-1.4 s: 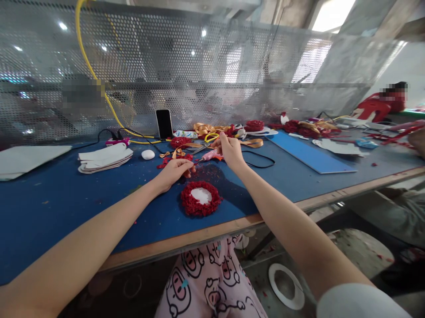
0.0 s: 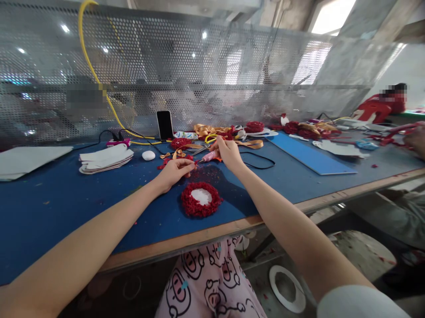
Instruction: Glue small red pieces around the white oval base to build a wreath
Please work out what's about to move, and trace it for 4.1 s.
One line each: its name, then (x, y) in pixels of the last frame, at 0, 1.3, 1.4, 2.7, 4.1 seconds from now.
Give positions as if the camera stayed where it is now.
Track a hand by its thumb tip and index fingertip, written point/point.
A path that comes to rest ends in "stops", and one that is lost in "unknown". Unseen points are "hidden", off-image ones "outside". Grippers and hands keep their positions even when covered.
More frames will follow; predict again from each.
pink hot glue gun: (211, 155) hidden hidden (212, 156) (209, 146)
right hand: (216, 133)/(211, 152) (196, 164)/(193, 163) (196, 164)/(194, 164) (210, 157)/(217, 156) (214, 155)/(217, 152)

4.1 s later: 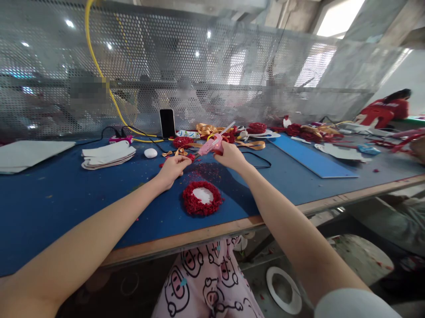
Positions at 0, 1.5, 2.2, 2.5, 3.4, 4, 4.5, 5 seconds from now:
right hand: (216, 155)/(219, 152) (216, 154)/(219, 151) (215, 156)/(219, 152) (215, 156)/(219, 152) (215, 155)/(219, 151) (214, 155)/(219, 151) (219, 157)/(222, 153) (203, 155)/(201, 155)

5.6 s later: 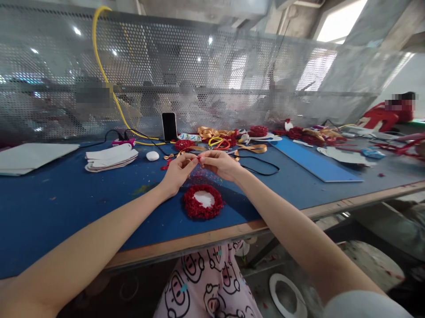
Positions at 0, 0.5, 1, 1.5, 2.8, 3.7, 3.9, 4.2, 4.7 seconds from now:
small red fabric piece: (199, 159) (198, 159) (206, 159) (203, 180) (201, 180) stops
left hand: (200, 160)/(199, 161) (199, 161)/(194, 165) (202, 189)/(204, 185) (202, 183)/(201, 183) stops
right hand: (201, 160)/(200, 158) (199, 161)/(197, 160) (206, 158)/(207, 159) (212, 183)/(208, 183) (209, 183)/(205, 187) (209, 183)/(206, 184) (209, 182)/(205, 185) (209, 182)/(205, 185) (206, 183)/(204, 185)

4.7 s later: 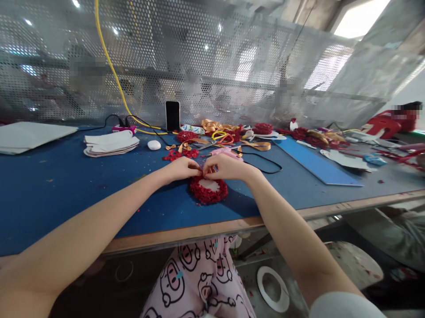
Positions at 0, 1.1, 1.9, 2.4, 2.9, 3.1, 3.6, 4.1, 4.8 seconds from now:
pink hot glue gun: (223, 153) (224, 147) (225, 137) (225, 137) (225, 139) (225, 140) (219, 142) (216, 150) (215, 150)
small red fabric piece: hidden hidden hidden hidden (191, 155) (196, 158) (197, 164) (204, 175) (203, 172)
left hand: (202, 175)/(203, 176) (177, 151)/(184, 149) (188, 159)/(187, 161) (189, 158)/(187, 161) (188, 158)/(191, 159) (196, 160)/(197, 159) (189, 162)/(196, 167) (195, 171)/(204, 178) (195, 167)/(200, 171)
right hand: (207, 176)/(205, 179) (227, 153)/(228, 151) (224, 145)/(228, 142) (223, 145)/(228, 143) unknown

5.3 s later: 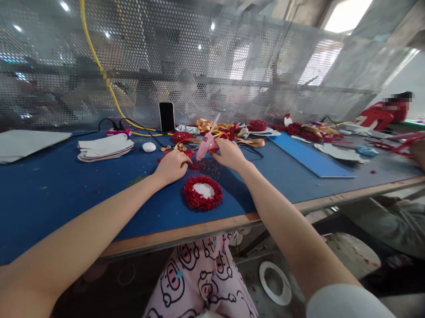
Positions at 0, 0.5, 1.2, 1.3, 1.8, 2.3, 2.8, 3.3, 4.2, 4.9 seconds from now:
small red fabric piece: (194, 165) (195, 168) (195, 168) (195, 168) (195, 167) (194, 167) (194, 167) (195, 166) (196, 158) (194, 155)
left hand: (185, 162)/(192, 166) (187, 166)/(195, 170) (187, 166)/(193, 169) (187, 166)/(193, 169) (187, 166)/(193, 170) (186, 166)/(193, 169) (186, 166)/(193, 169) (191, 165)/(193, 163) (193, 157)/(194, 158) (192, 156)/(192, 155)
right hand: (212, 152)/(214, 146) (213, 154)/(214, 149) (213, 154)/(215, 150) (213, 154)/(215, 149) (214, 153)/(215, 149) (212, 149)/(209, 142) (212, 147)/(205, 143) (217, 152)/(221, 146) (209, 148)/(208, 153) (197, 157)/(196, 154)

